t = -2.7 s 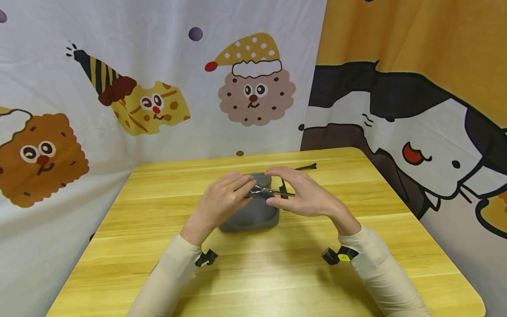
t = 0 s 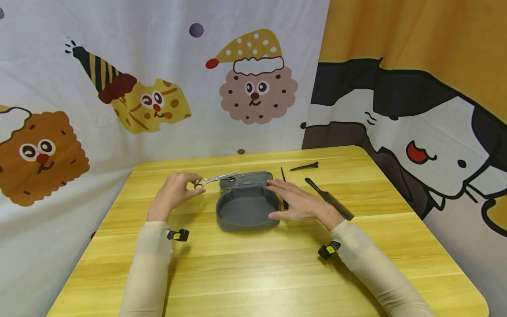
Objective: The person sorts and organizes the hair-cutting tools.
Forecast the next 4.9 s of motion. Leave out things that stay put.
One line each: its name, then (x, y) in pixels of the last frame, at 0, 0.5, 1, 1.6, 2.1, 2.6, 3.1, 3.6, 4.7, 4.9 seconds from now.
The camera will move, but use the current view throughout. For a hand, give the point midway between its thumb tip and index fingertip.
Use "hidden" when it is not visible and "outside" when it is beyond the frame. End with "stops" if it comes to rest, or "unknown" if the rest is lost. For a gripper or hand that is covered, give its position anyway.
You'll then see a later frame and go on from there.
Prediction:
silver hair scissors: (215, 179) (211, 184) (210, 186) (210, 188) (210, 189) (211, 189) (213, 187) (217, 186) (227, 182) (228, 182)
left hand: (204, 185) (203, 189) (204, 192) (205, 193) (206, 193) (207, 191) (207, 190) (210, 189) (225, 184) (226, 183)

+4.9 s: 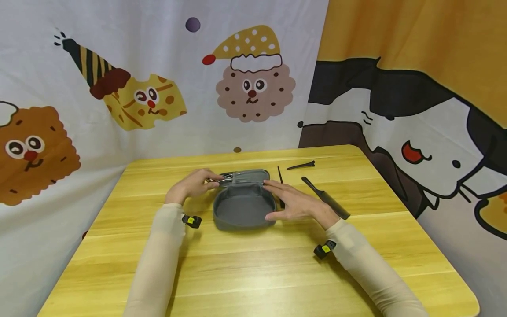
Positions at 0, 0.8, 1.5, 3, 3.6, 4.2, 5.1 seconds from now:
silver hair scissors: (224, 180) (232, 180) (237, 179) stops
left hand: (222, 181) (231, 180) (234, 179) (237, 179) (239, 178) (237, 197) (232, 206)

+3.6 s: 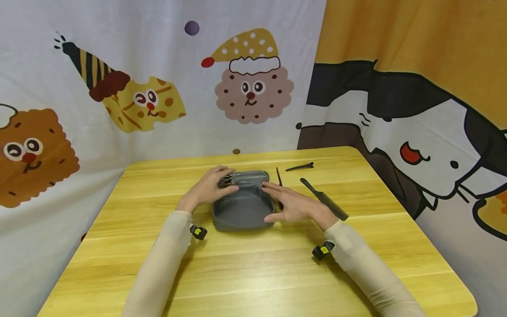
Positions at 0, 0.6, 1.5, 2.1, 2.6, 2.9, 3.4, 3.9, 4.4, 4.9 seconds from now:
left hand: (237, 179) (236, 199) (231, 208) unknown

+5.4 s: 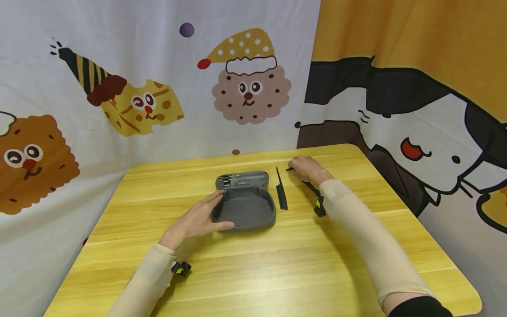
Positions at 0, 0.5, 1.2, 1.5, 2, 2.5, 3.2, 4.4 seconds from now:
black hair clip: (292, 168) (293, 170) (293, 166) (290, 163) (287, 155) (277, 156) (263, 164) (268, 160)
right hand: (293, 171) (298, 171) (296, 168) (292, 167) (286, 156) (276, 155) (265, 160) (269, 158)

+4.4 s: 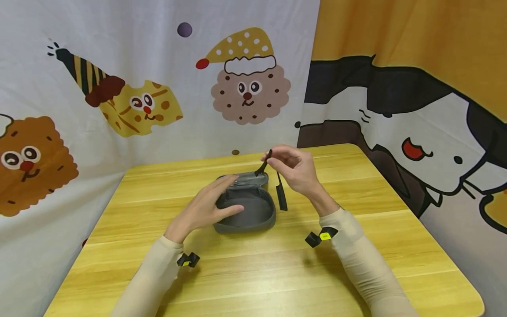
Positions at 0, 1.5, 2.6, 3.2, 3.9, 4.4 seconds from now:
black hair clip: (263, 165) (259, 168) (257, 167) stops
left hand: (241, 192) (257, 175) (247, 171) (241, 169) stops
right hand: (268, 159) (266, 161) (266, 157) (264, 164) (265, 174) (267, 173)

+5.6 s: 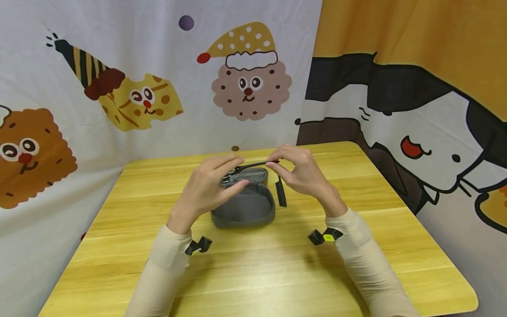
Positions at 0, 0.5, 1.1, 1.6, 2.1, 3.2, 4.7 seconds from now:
black hair clip: (253, 165) (251, 166) (251, 167) (251, 166) (239, 170) (237, 189) (244, 195)
left hand: (247, 172) (244, 173) (243, 174) (242, 173) (230, 177) (231, 192) (237, 195)
right hand: (268, 165) (267, 165) (266, 166) (268, 162) (272, 159) (269, 192) (270, 196)

